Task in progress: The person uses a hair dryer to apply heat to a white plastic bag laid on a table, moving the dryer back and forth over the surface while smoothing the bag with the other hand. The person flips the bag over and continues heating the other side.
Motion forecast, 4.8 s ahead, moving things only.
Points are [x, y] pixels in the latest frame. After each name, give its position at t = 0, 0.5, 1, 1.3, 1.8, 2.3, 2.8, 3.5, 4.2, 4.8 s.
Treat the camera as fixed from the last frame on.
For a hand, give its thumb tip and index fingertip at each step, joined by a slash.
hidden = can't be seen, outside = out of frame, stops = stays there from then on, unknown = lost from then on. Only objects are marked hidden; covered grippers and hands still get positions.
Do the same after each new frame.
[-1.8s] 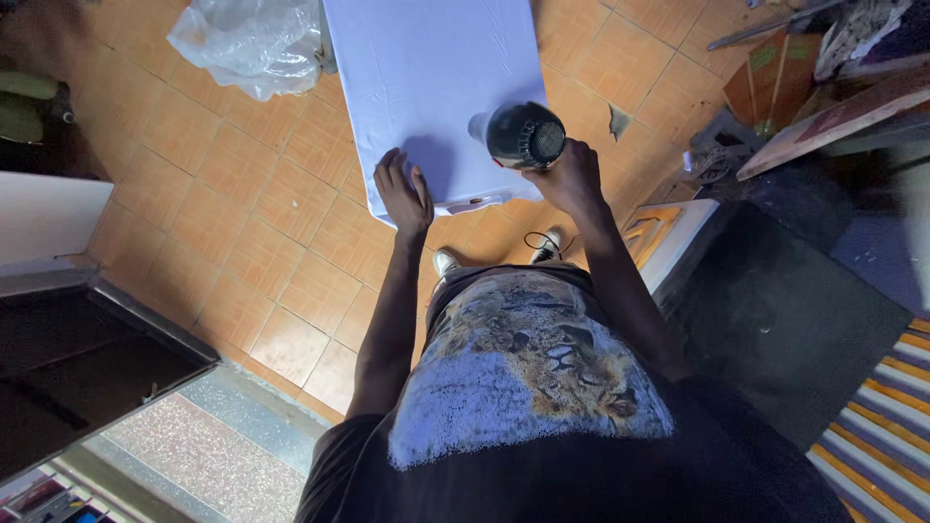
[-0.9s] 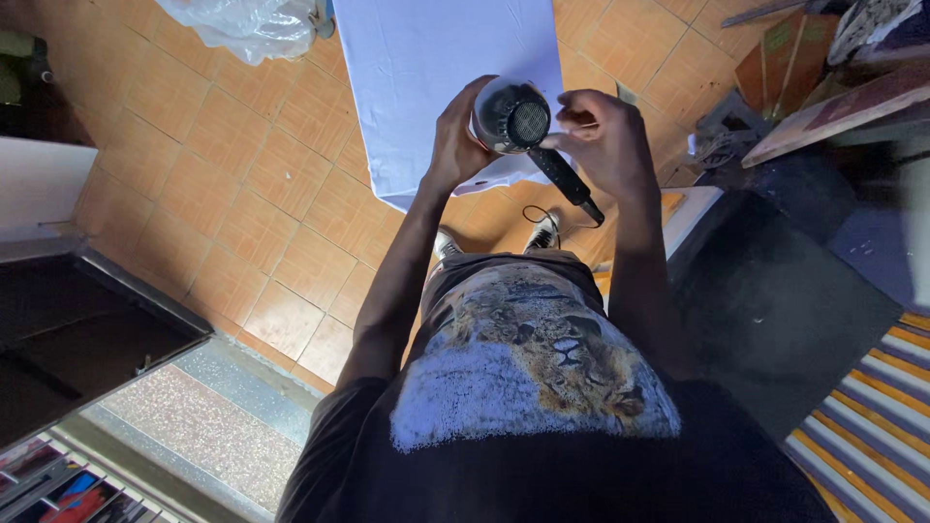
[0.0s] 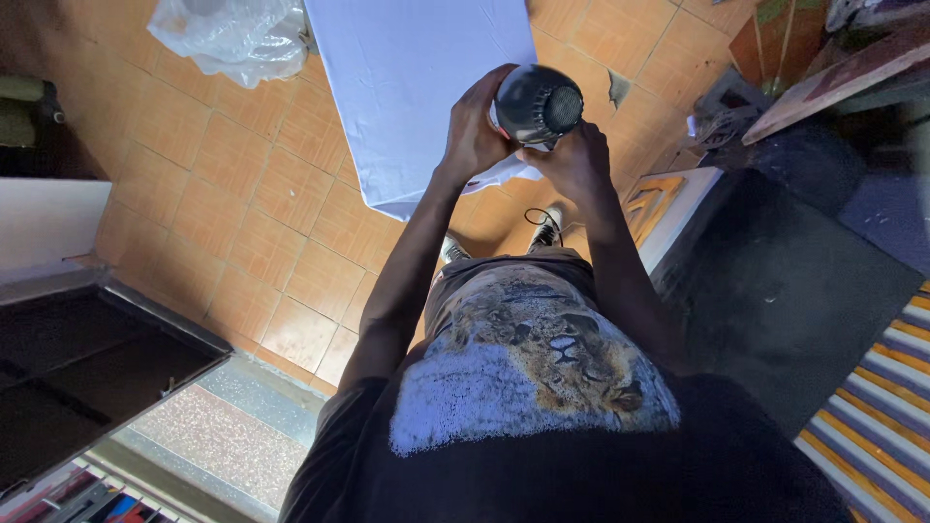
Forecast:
black hair dryer: [536, 106] [532, 118] [516, 114] [555, 104] [559, 103] [546, 102] [560, 112] [539, 105] [544, 92] [561, 99]
left hand: [522, 128]/[517, 69] [477, 154]/[452, 107] [476, 171]/[458, 137] [472, 156]/[430, 122] [507, 169]/[480, 128] [500, 176]/[491, 141] [458, 150]/[413, 127] [477, 163]/[468, 168] [447, 171]/[419, 149] [428, 154]/[389, 137]
right hand: [520, 154]/[554, 131] [540, 153]/[558, 144] [523, 147]/[546, 138] [562, 141]/[585, 134] [559, 139]/[585, 136] [537, 145]/[557, 129] [550, 151]/[577, 137] [541, 142]/[561, 136] [540, 127]/[570, 123] [555, 139]/[590, 128]

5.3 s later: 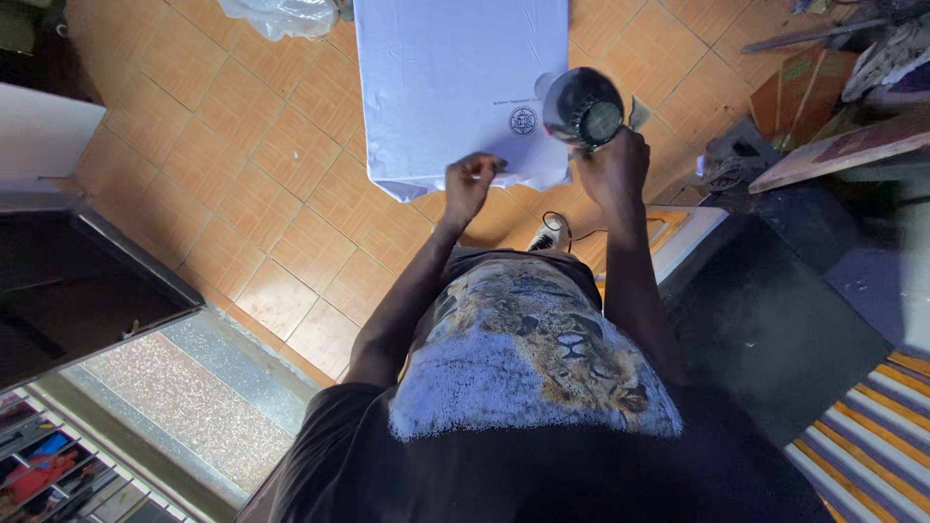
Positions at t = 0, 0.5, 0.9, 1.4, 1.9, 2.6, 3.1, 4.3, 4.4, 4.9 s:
black hair dryer: [581, 108] [554, 115] [535, 137] [537, 151] [563, 156] [633, 118] [607, 110] [614, 98] [585, 102] [623, 95]
white fabric with small round logo: [462, 84] [401, 82] [277, 52] outside outside hidden hidden hidden hidden hidden
white fabric with small round logo: hidden hidden hidden [793, 51] [706, 69] [512, 95] [497, 93] stops
left hand: [500, 161]/[507, 165] [476, 158]/[466, 142] [467, 133]/[493, 130] [468, 130]/[484, 124] [493, 133]/[510, 129] [525, 176]/[515, 141] [511, 168]/[500, 145] [508, 164]/[500, 147] [507, 160]/[496, 140] [506, 149]/[488, 123]
right hand: [578, 147]/[600, 149] [550, 145]/[564, 149] [519, 177]/[526, 154] [509, 189]/[521, 171] [534, 184]/[540, 177] [622, 152]/[636, 155] [605, 142]/[628, 149] [615, 134]/[632, 140] [584, 141]/[602, 146] [613, 135]/[635, 142]

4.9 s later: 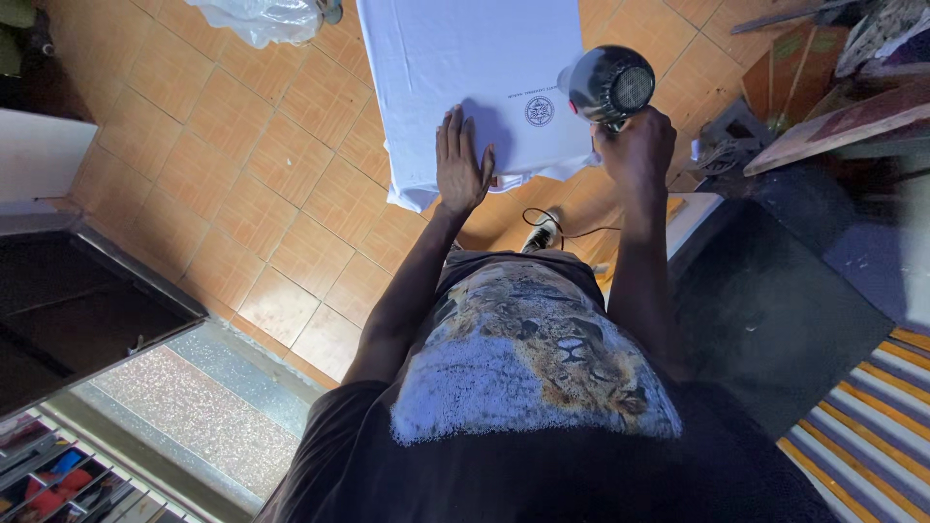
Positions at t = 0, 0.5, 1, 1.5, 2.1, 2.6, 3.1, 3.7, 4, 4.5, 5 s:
black hair dryer: [607, 84] [578, 85] [554, 102] [593, 98] [584, 103] [589, 98] [584, 113] [615, 78] [582, 96] [575, 97] [573, 101]
left hand: [493, 145]/[473, 120] [488, 145]/[467, 118] [493, 145]/[470, 117] [492, 145]/[470, 114] [485, 146]/[469, 119] [487, 150]/[471, 126] [481, 151]/[467, 126] [476, 152]/[463, 126] [474, 156]/[459, 131] stops
right hand: [600, 125]/[622, 131] [581, 121]/[597, 126] [556, 138]/[575, 139] [583, 138]/[608, 137] [578, 141]/[599, 140] [593, 134]/[613, 146] [585, 150]/[606, 148] [598, 118]/[625, 119] [586, 133]/[600, 133] [581, 139]/[597, 130] [583, 140]/[599, 132]

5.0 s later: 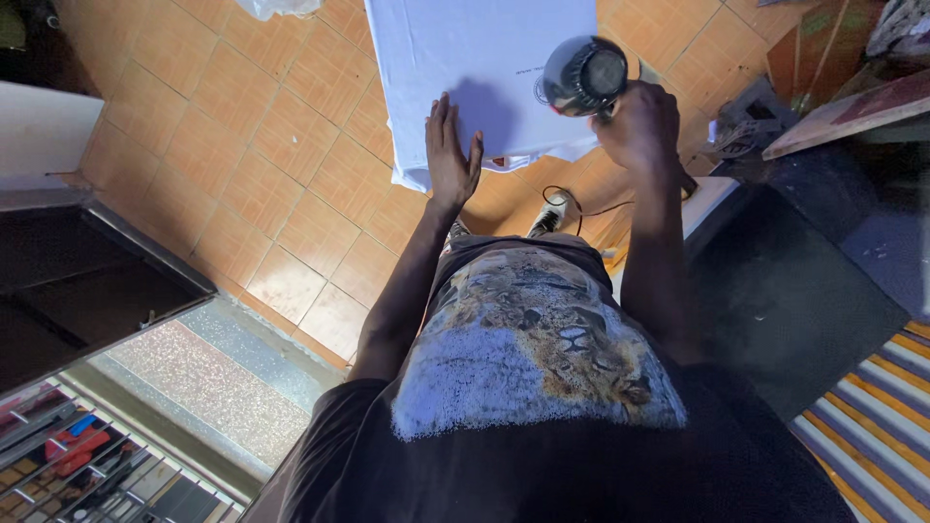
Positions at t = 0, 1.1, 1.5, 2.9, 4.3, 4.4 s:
black hair dryer: [583, 77] [573, 72] [598, 76] [537, 118] [453, 115] [464, 116]
white fabric with small round logo: [485, 73] [485, 73] [485, 73] [181, 12] hidden hidden
left hand: [478, 133]/[457, 104] [509, 146]/[479, 106] [454, 144]/[442, 125] [469, 110]/[491, 113] [393, 158]/[395, 143] [392, 156]/[389, 145]
right hand: [592, 119]/[609, 111] [571, 114]/[593, 115] [601, 114]/[620, 110] [515, 161]/[525, 174] [472, 141]/[485, 137] [483, 146]/[497, 136]

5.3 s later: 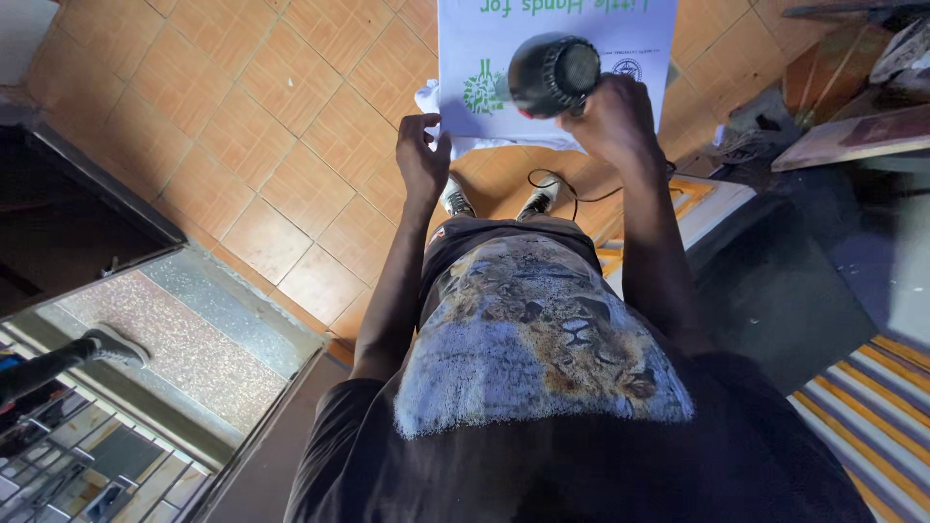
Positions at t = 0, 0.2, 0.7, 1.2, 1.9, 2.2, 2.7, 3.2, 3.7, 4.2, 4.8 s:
black hair dryer: [552, 77] [597, 15] [615, 15] outside outside outside outside [531, 11] [680, 13] [538, 60] [536, 96]
left hand: [446, 135]/[440, 120] [457, 130]/[451, 112] [461, 113]/[453, 91] [461, 105]/[449, 81] [465, 79]/[454, 62] [462, 79]/[454, 62] [456, 78]/[453, 64] [452, 95]/[444, 74] [442, 102]/[439, 77] [426, 105]/[426, 84] [432, 124]/[435, 107]
right hand: [558, 117]/[575, 116] [578, 61]/[594, 56] [604, 60]/[617, 52] [587, 43]/[597, 37] [560, 21]/[579, 10] [592, 8]/outside [683, 32]/[687, 11] [532, 52]/[548, 44] [671, 55]/[680, 42] [547, 99]/[557, 95] [547, 134]/[562, 128]

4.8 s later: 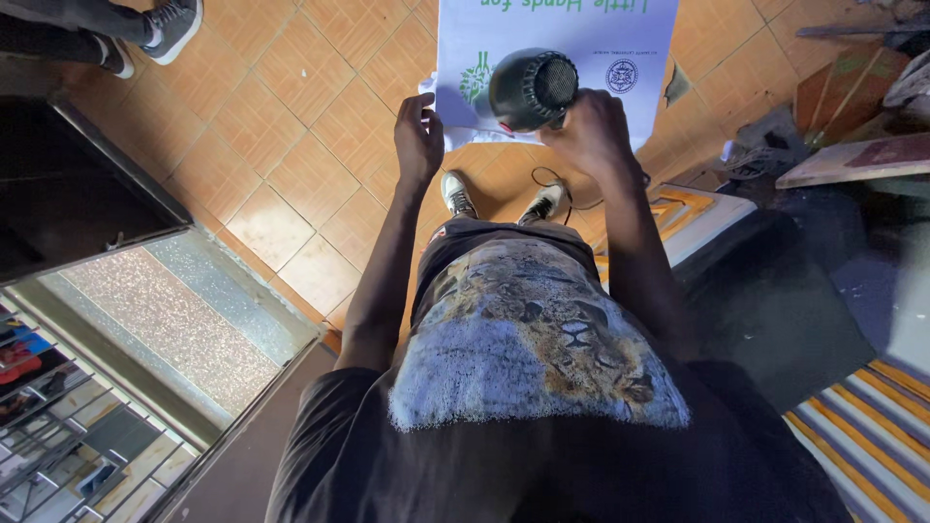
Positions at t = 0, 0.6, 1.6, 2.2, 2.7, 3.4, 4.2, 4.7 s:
black hair dryer: [532, 90] [512, 59] [497, 73] [631, 15] [513, 3] [579, 7] [519, 18] [678, 27]
left hand: [431, 114]/[435, 98] [428, 118]/[426, 98] [430, 106]/[421, 80] [448, 110]/[439, 78] [457, 108]/[448, 78] [462, 106]/[450, 75] [476, 91]/[452, 59] [546, 55]/outside
right hand: [542, 129]/[557, 123] [520, 101]/[533, 98] [509, 109]/[520, 105] [632, 56]/[634, 43] [515, 38]/[530, 31] [564, 42]/[580, 42] [510, 57]/[529, 50] [646, 54]/[671, 46]

